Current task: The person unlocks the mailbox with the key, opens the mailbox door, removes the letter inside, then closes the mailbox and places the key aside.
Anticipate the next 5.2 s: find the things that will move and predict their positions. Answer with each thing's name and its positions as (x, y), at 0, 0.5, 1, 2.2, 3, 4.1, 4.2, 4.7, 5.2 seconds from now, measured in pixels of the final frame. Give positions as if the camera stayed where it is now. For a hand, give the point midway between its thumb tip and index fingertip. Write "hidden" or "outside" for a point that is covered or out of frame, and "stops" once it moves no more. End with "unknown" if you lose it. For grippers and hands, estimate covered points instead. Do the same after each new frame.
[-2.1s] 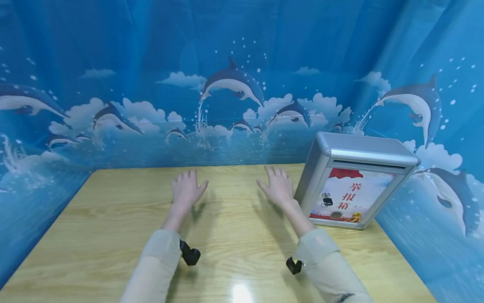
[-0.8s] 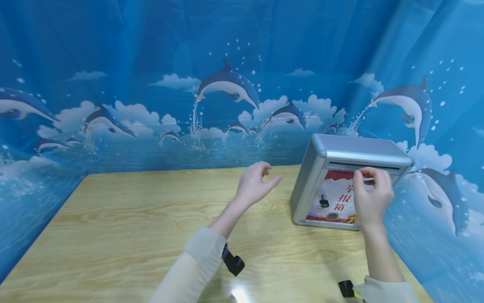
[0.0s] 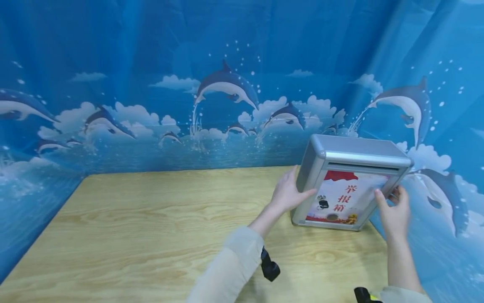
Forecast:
silver metal mailbox: (349, 183) (349, 183) (350, 183) (345, 179) (318, 167) (270, 163) (265, 163) (245, 166) (232, 168)
black-headed keys: (323, 203) (323, 203) (323, 203) (316, 197) (290, 187) (245, 184) (241, 185) (222, 187) (211, 190)
left hand: (307, 177) (312, 180) (312, 180) (306, 173) (282, 162) (236, 161) (232, 161) (213, 165) (201, 169)
right hand: (388, 186) (373, 194) (372, 197) (366, 191) (340, 178) (293, 167) (289, 166) (270, 167) (257, 167)

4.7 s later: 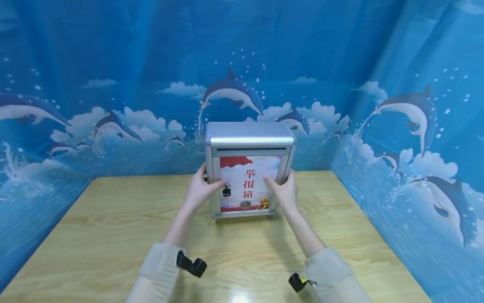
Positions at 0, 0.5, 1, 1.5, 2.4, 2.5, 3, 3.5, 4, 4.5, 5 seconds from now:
silver metal mailbox: (249, 170) (236, 172) (233, 173) stops
black-headed keys: (226, 191) (215, 193) stops
left hand: (217, 169) (206, 173) (203, 174) (203, 175) (190, 157) (191, 153) (203, 148) (209, 148) stops
right hand: (274, 171) (261, 172) (257, 173) (256, 172) (267, 180) (265, 183) (243, 194) (220, 200) (212, 198) stops

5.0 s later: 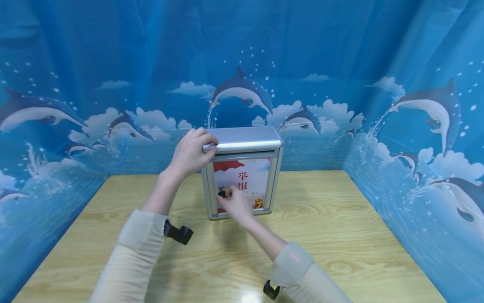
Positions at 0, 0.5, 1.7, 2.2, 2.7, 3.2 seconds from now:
black-headed keys: (222, 194) (222, 193) (221, 193) (223, 196) (233, 210) (263, 228)
right hand: (220, 199) (220, 198) (221, 195) (220, 197) (233, 215) (264, 228)

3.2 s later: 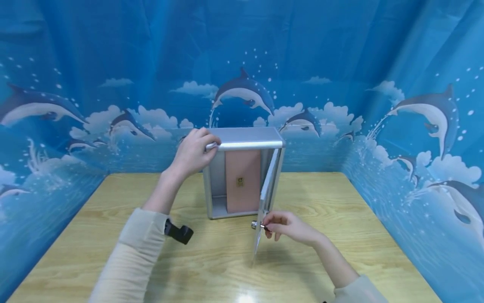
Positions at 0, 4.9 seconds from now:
pink envelope: (243, 181) (239, 234)
left hand: (218, 147) (243, 249)

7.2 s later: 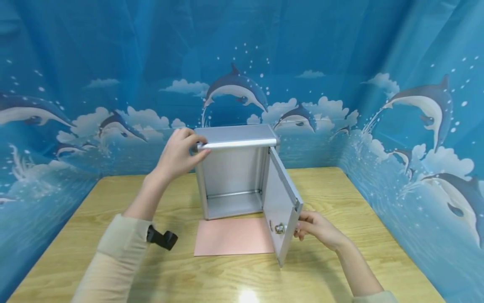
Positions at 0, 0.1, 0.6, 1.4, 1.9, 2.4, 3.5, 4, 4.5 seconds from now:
black-headed keys: hidden hidden (279, 230) (259, 228) (245, 224) (232, 215) (217, 196) (217, 191) (216, 191)
right hand: (292, 226) (290, 226) (279, 229) (259, 230) (245, 228) (232, 220) (216, 203) (214, 199) (214, 197)

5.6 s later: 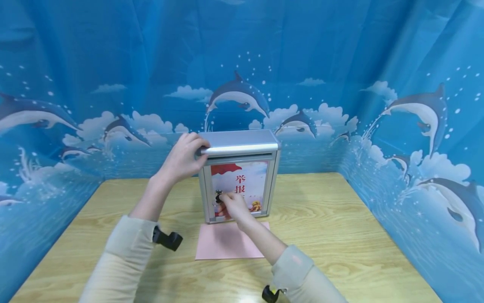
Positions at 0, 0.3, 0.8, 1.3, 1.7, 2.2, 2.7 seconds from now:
black-headed keys: (219, 198) (218, 197) (218, 197) (219, 200) (218, 203) (234, 212) hidden
right hand: (217, 199) (217, 200) (217, 199) (217, 199) (217, 203) (234, 216) unknown

